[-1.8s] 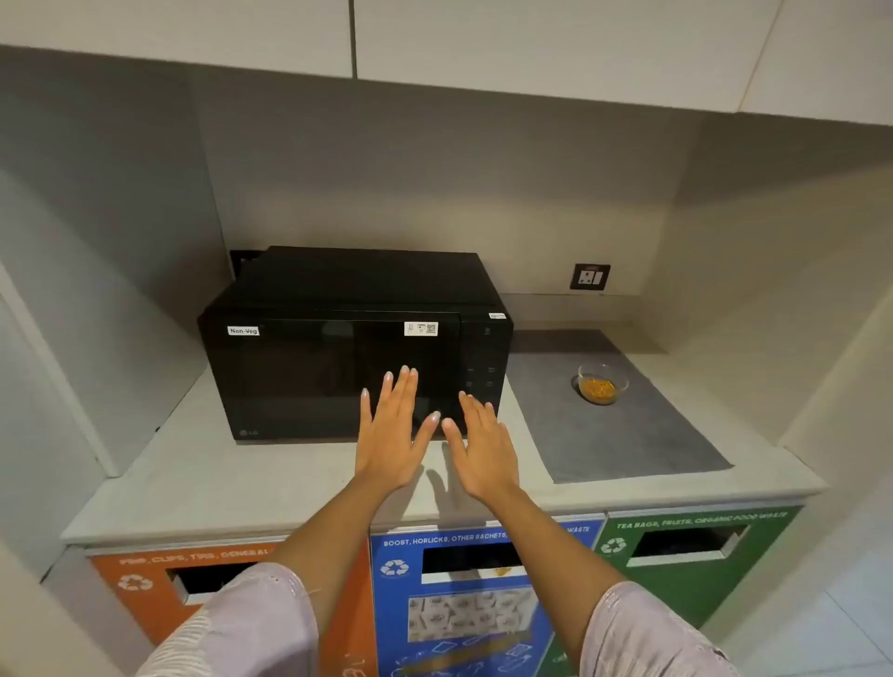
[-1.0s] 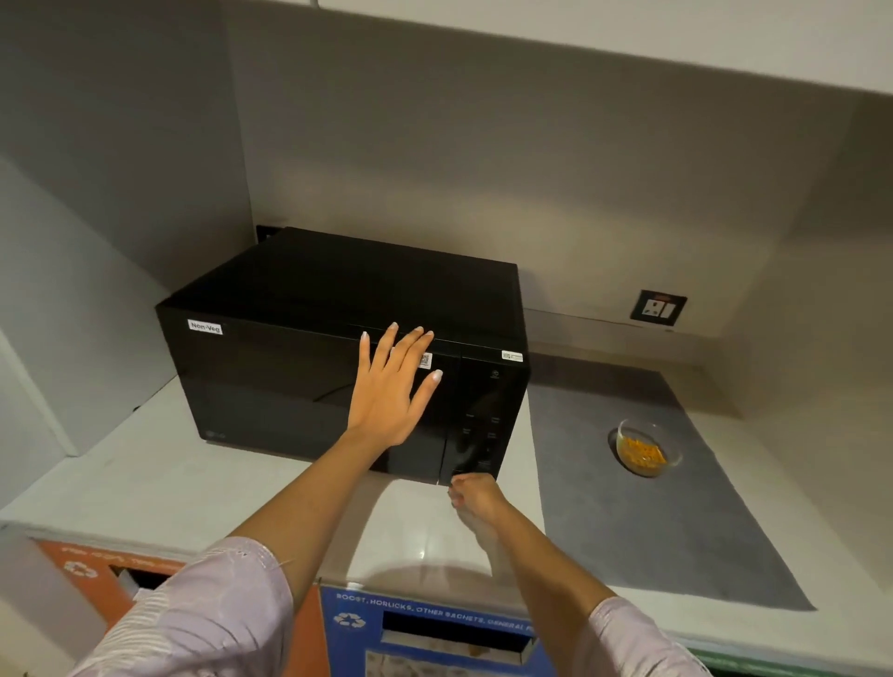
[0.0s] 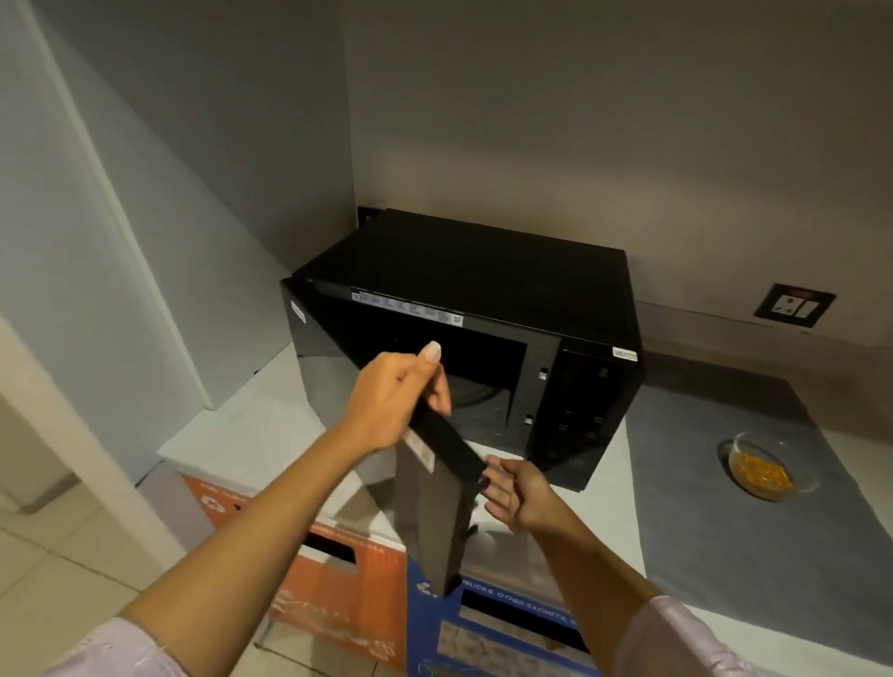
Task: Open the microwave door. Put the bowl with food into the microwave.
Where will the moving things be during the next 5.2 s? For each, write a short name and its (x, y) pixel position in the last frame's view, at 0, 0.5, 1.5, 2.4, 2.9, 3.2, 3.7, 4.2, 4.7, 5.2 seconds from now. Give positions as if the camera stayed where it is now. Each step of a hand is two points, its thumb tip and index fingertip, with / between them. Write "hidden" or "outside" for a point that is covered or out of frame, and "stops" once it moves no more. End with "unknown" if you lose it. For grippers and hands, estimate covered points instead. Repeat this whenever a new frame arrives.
black microwave door: (391, 426) (214, 493) (199, 437) stops
glass bowl with orange food: (767, 469) (767, 469) (767, 469) (767, 469) (767, 469) (768, 467) (771, 470) (749, 488) (651, 513) (507, 501)
left hand: (435, 339)/(452, 402) (302, 422)/(310, 354) (305, 423)/(299, 373) (688, 476)/(679, 449) (786, 458)/(775, 448) (770, 468)/(728, 439) (759, 475)/(748, 456) (727, 493)/(720, 470) (635, 514)/(634, 488) (485, 500)/(487, 476)
right hand: (505, 464)/(484, 461) (305, 401)/(300, 379) (304, 403)/(308, 376) (700, 486)/(696, 468) (808, 503)/(817, 482) (797, 480)/(818, 475) (781, 488)/(788, 473) (790, 508)/(787, 504) (684, 532)/(690, 535) (535, 517)/(543, 520)

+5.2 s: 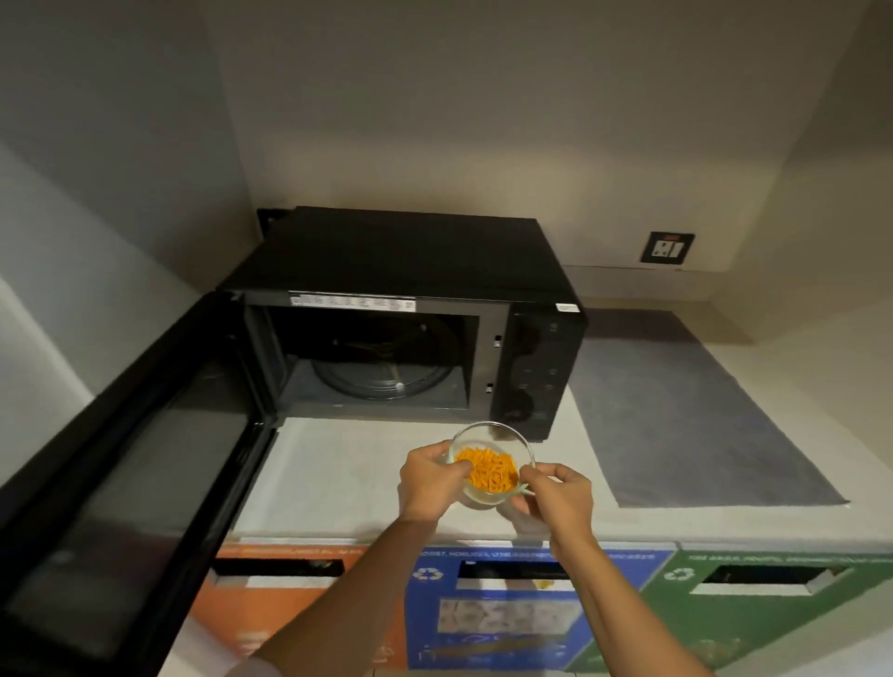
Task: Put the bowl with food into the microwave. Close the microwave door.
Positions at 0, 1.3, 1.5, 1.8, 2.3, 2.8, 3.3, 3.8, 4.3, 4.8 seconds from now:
black microwave door: (133, 489) (133, 489) (133, 489) (133, 489) (133, 489) (133, 489) (133, 489) (140, 514) (263, 472) (371, 423)
glass bowl with orange food: (490, 465) (393, 344) (391, 340) (388, 339) (387, 341) (384, 333) (384, 333) (384, 333) (384, 333) hidden
left hand: (474, 468)/(466, 447) (376, 342)/(363, 342) (376, 331)/(365, 333) (372, 332)/(357, 332) (367, 335)/(357, 337) (367, 354)/(348, 345) (296, 310)/(240, 285) (195, 333)/(135, 351) (271, 351)/(212, 352) (360, 346)/(308, 318)
right hand: (519, 471)/(525, 472) (414, 344)/(409, 345) (412, 327)/(411, 325) (407, 325)/(409, 324) (405, 328)/(403, 332) (379, 368)/(372, 353) (257, 375)/(256, 314) (182, 397)/(136, 345) (234, 367)/(205, 347) (350, 387)/(333, 323)

